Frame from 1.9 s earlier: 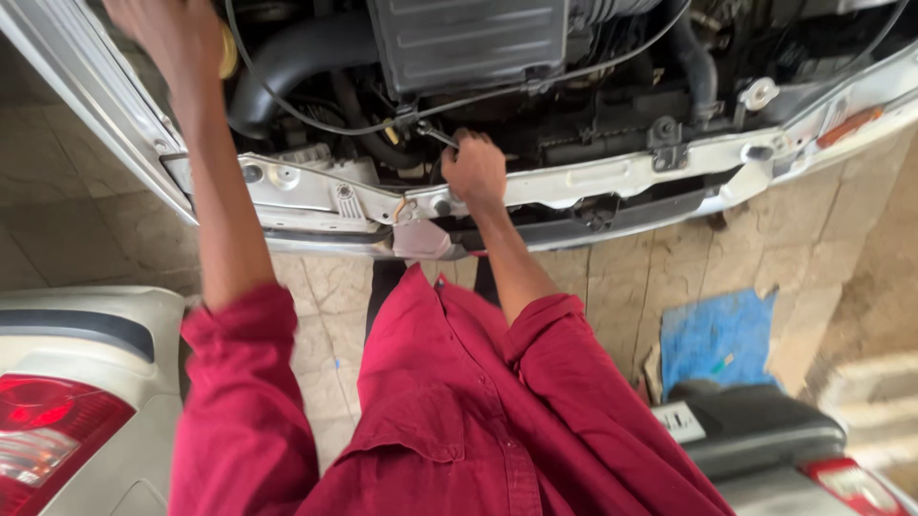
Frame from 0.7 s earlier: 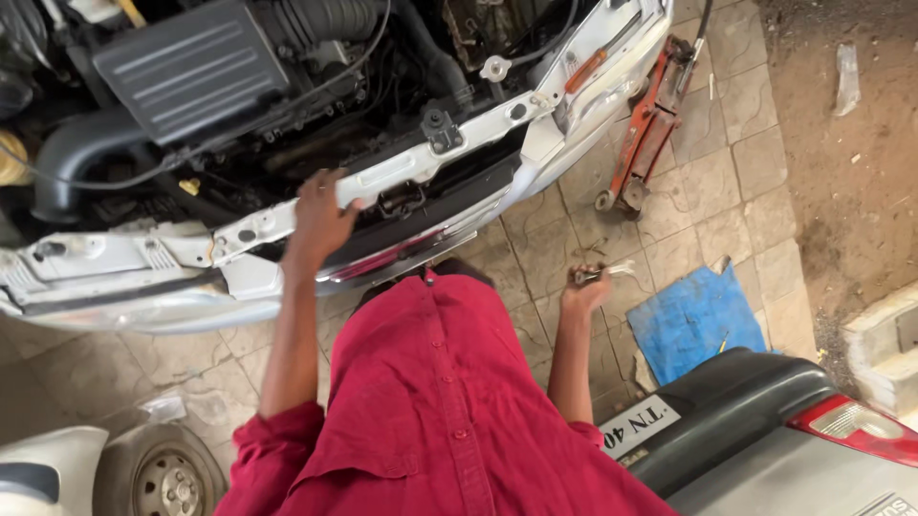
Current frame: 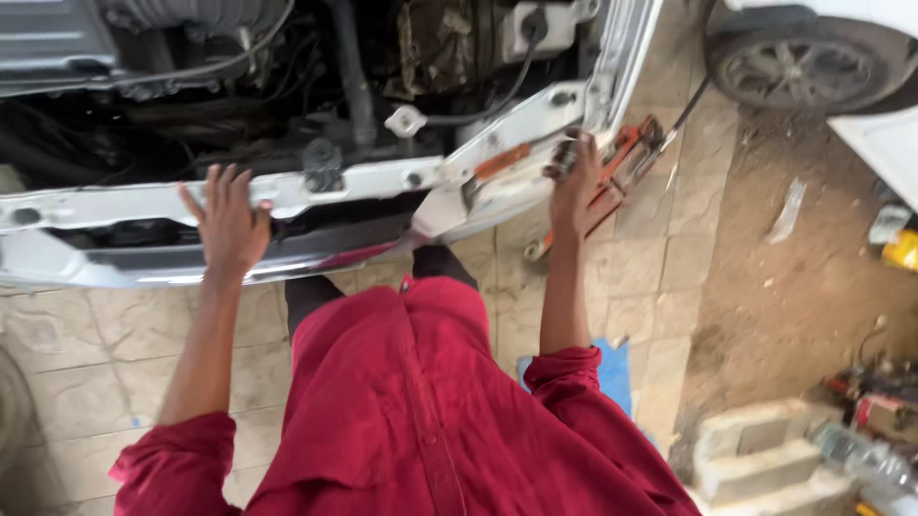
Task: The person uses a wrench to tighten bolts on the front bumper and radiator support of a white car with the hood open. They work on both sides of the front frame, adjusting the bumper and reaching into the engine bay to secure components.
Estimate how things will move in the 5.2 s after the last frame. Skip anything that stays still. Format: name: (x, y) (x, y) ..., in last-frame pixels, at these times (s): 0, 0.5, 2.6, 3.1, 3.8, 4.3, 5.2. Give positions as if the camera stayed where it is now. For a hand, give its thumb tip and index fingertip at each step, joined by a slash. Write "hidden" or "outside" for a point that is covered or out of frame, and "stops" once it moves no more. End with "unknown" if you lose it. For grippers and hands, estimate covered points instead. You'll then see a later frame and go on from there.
silver open-end wrench: (565, 155) (494, 170) (399, 169) (376, 170) (318, 174) (278, 150) (266, 142)
left hand: (268, 200)/(246, 170) (254, 183)/(232, 172) (289, 146)/(279, 141) (243, 200)/(209, 176) (225, 211)/(212, 207) (219, 231)/(215, 220) (231, 149)/(221, 144)
right hand: (588, 135)/(577, 130) (526, 139)/(505, 150) (380, 181)/(403, 181) (378, 179)/(382, 156) (319, 186)/(326, 169) (281, 158)/(295, 159) (262, 144)/(273, 144)

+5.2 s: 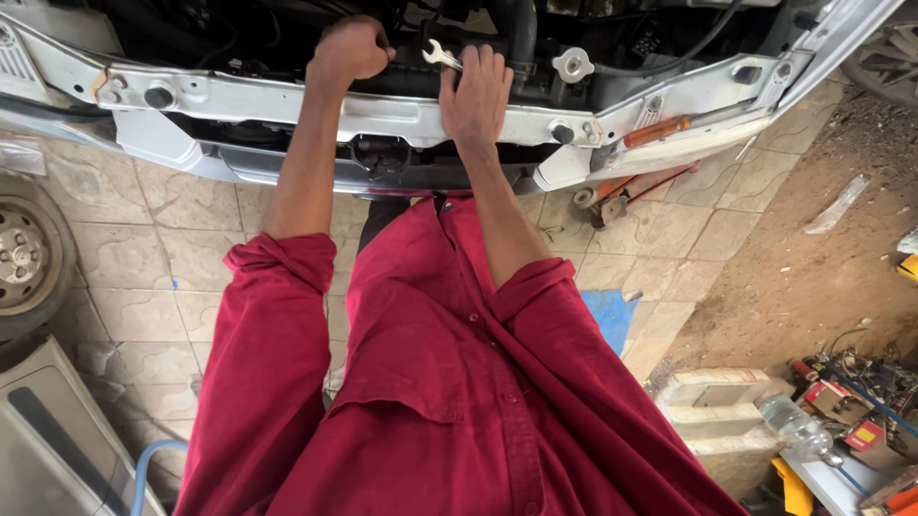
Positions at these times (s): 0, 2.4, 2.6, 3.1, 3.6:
silver open-end wrench: (455, 62) (465, 50) (468, 59) (756, 140) hidden
right hand: (451, 63)/(461, 65) (461, 53)/(470, 55) (461, 68)/(471, 41) (780, 147)/(765, 132) (806, 47)/(823, 56)

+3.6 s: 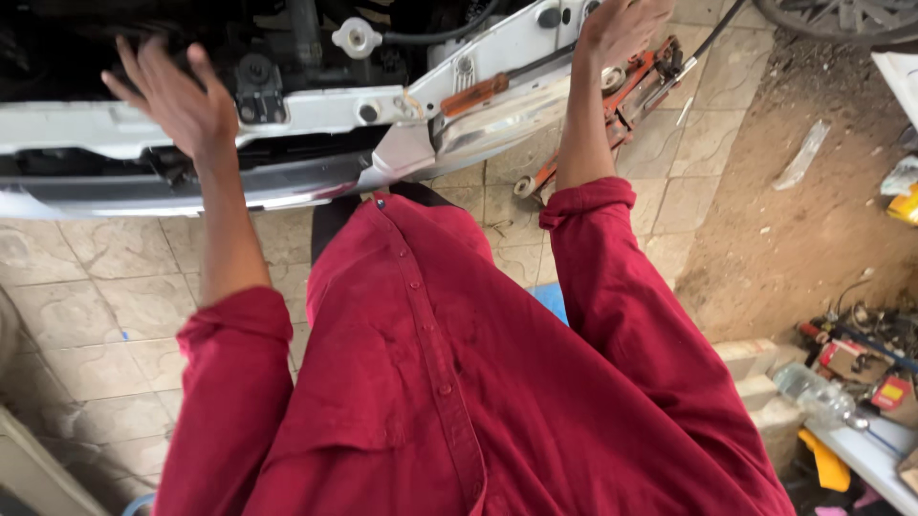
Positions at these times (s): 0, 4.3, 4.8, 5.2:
right hand: outside (684, 9)/(707, 36) (688, 5)/(714, 34) (691, 2)/(714, 31)

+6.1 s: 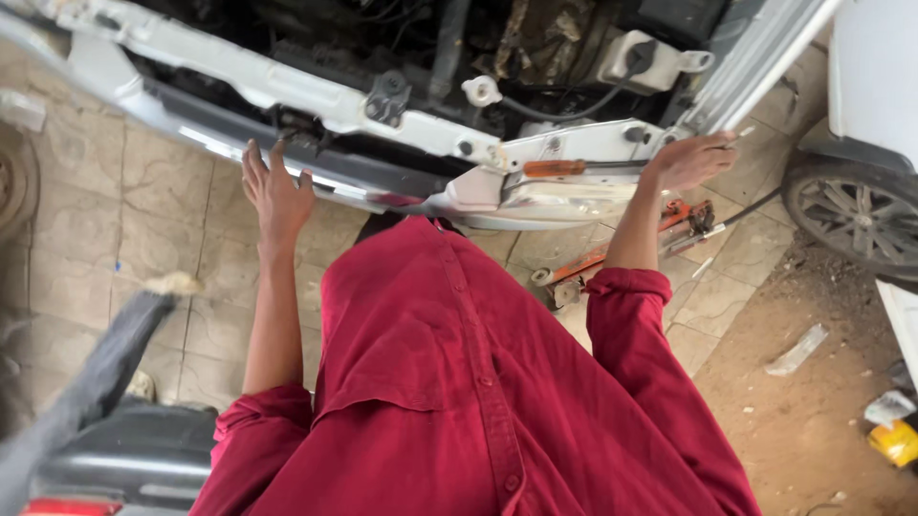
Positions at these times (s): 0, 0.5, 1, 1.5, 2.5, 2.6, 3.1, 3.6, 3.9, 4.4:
silver open-end wrench: (729, 139) (670, 208) (471, 182) (462, 203) (417, 78) (426, 67) (431, 79) (397, 58) (296, 31) (283, 19)
left hand: (307, 174)/(279, 142) (248, 150)/(215, 119) (206, 55)/(182, 18) (209, 49)/(196, 23) (121, 28)/outside (128, 30)/(118, 3) (154, 35)/(133, 13) (158, 21)/(130, 2) outside outside
right hand: (716, 135)/(739, 144) (676, 185)/(681, 169) (481, 187)/(478, 170) (474, 204)/(473, 187) (406, 88)/(425, 87) (404, 82)/(432, 73) (414, 89)/(437, 90) (388, 64)/(405, 70) (291, 40)/(307, 36) (270, 22)/(291, 27)

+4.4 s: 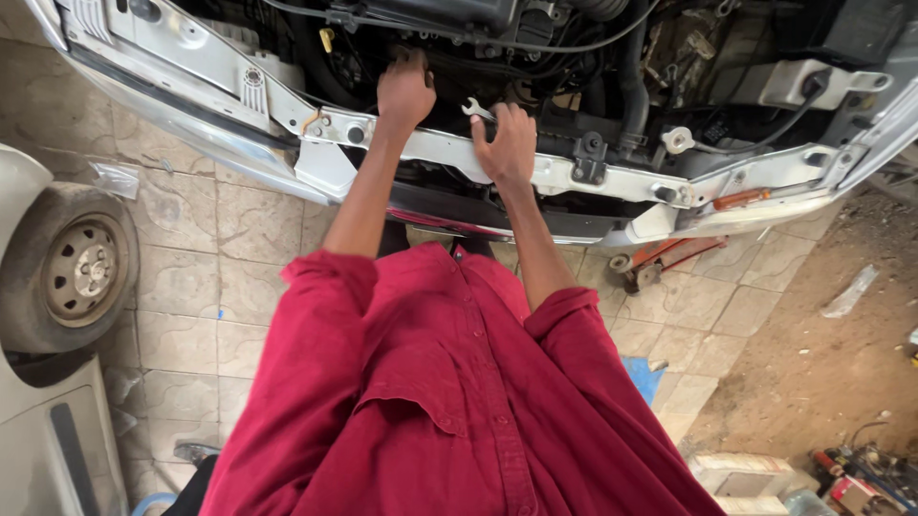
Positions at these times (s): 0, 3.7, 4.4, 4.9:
silver open-end wrench: (486, 115) (480, 138) (481, 135) (447, 124)
right hand: (477, 120)/(492, 119) (480, 134)/(490, 142) (492, 145)/(491, 138) (593, 122)/(596, 118)

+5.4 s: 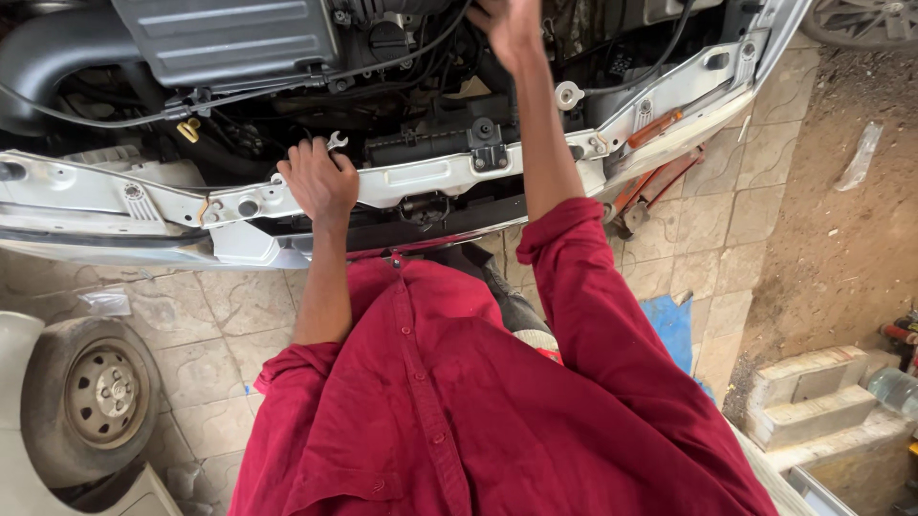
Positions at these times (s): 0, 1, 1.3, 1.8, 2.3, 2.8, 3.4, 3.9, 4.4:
right hand: outside (490, 46)/(508, 29) (487, 52)/(506, 24) (465, 44)/(462, 46) (475, 48)/(462, 41) (467, 39)/(464, 27) (458, 38)/(462, 8) (448, 61)/(460, 16) (448, 64)/(469, 18)

